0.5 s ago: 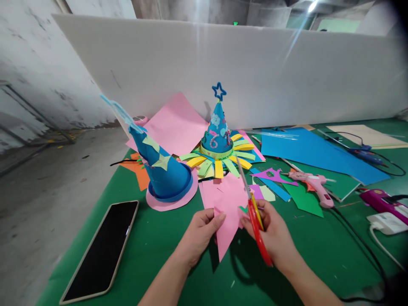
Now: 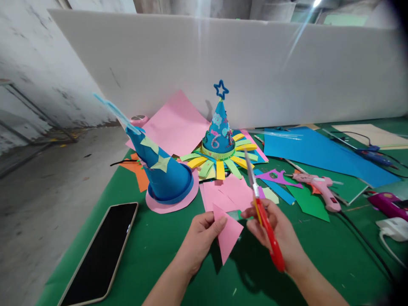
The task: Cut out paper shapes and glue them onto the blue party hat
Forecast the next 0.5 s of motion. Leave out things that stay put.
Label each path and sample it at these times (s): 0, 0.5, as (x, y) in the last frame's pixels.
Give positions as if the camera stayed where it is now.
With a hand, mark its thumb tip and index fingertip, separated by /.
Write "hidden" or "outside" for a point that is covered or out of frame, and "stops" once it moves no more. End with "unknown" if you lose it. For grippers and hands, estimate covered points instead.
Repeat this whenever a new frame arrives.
red and yellow scissors: (258, 202) (245, 208)
left hand: (227, 218)/(229, 229) (224, 214)/(221, 230)
right hand: (244, 224)/(254, 206) (229, 230)/(241, 211)

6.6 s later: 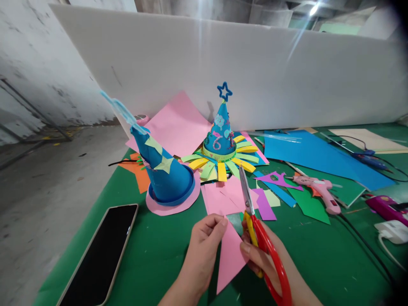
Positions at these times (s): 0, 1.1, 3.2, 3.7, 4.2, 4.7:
pink paper triangle: (230, 256) (229, 248) (220, 249) (221, 252) (223, 253) (245, 275)
red and yellow scissors: (252, 217) (251, 225) hidden hidden (252, 244) (254, 204)
left hand: (229, 220)/(225, 232) (225, 217)/(220, 228) (218, 215)/(214, 230) (220, 216)/(215, 232) (221, 218)/(215, 230) (245, 237)/(238, 252)
right hand: (241, 239)/(244, 226) (251, 244)/(248, 236) unknown

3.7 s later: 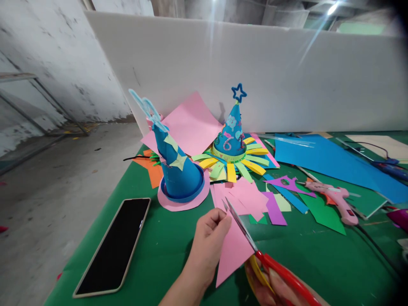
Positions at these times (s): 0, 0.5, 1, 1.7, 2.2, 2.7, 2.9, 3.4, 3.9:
pink paper triangle: (233, 250) (235, 251) (258, 275) (249, 253) (234, 232) (233, 225) (229, 219) (245, 222) (245, 220)
red and yellow scissors: hidden (264, 246) (268, 205) (288, 212) (296, 215) (277, 218) (286, 211) (298, 209) (298, 209)
left hand: (232, 215)/(226, 230) (233, 217)/(227, 228) (258, 237)/(250, 251) (248, 226)/(241, 234) (230, 217)/(225, 220) (224, 210)/(219, 215) (221, 205)/(218, 212) (231, 212)/(232, 220) (245, 220)/(244, 224)

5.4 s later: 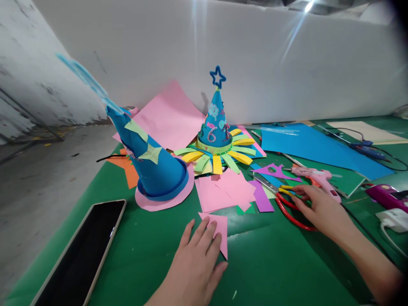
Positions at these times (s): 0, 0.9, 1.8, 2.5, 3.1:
white pen: hidden hidden (224, 168) (232, 212) (226, 199)
left hand: (224, 262)/(224, 237) (224, 265)/(229, 239) (225, 266)/(228, 239) (205, 237)/(206, 217) (213, 215)/(208, 218)
right hand: (292, 197)/(292, 191) (242, 174)/(236, 170) (235, 167)/(230, 165) (260, 202)/(252, 199) (224, 194)/(220, 204)

